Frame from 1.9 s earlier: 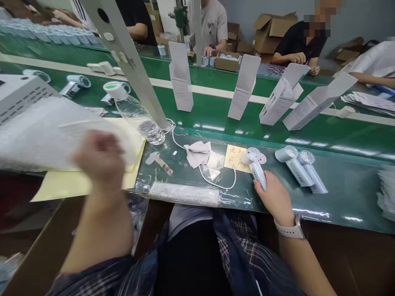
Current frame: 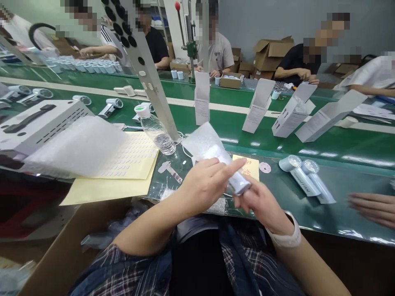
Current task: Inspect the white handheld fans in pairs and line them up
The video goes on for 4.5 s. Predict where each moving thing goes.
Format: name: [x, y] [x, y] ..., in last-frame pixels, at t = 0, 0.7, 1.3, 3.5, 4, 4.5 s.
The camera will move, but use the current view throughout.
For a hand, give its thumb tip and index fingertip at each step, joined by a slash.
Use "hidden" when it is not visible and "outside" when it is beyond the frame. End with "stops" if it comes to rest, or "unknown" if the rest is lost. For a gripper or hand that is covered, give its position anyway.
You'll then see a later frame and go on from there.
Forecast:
pale blue-white handheld fan: [230, 171] [243, 176] [280, 89] hidden hidden hidden
translucent foam bag: [207, 146] [243, 174] [278, 88] hidden hidden hidden
pale blue-white handheld fan: [299, 173] [299, 173] [299, 173] [287, 164] [255, 166] [227, 166]
left hand: [228, 173]/[245, 160] [240, 204]/[262, 201] [228, 185]/[232, 180] unknown
right hand: [237, 190]/[227, 185] [236, 170]/[236, 171] [284, 101]/[283, 90] [289, 181]/[288, 178] [258, 179]/[258, 169] [240, 184]/[241, 176]

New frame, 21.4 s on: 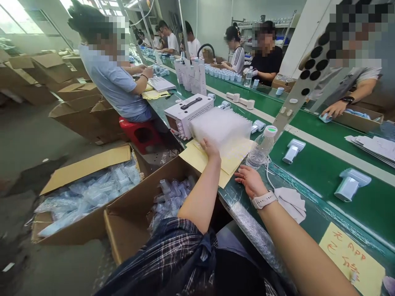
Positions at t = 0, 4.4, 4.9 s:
white fan with open handle: [351, 184] [394, 206] [342, 174]
white fan with open handle: [293, 150] [293, 150] [348, 158]
right hand: [236, 164]/[235, 167] [371, 209]/[370, 205] [308, 174]/[319, 177]

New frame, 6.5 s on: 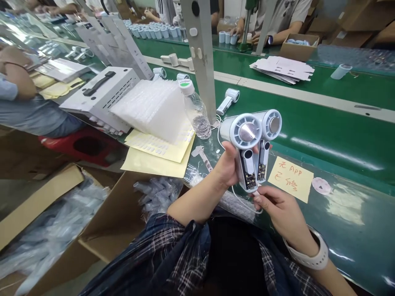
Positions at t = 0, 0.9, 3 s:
white fan with open handle: [267, 141] [247, 142] [243, 194]
white fan with open handle: [244, 150] [226, 150] [221, 185]
white charging cable: [246, 204] [245, 200] [260, 199]
left hand: [222, 131]/[252, 153] [204, 137]/[238, 156] [208, 164]/[228, 198]
right hand: [251, 193]/[252, 197] [250, 182]/[247, 196] unknown

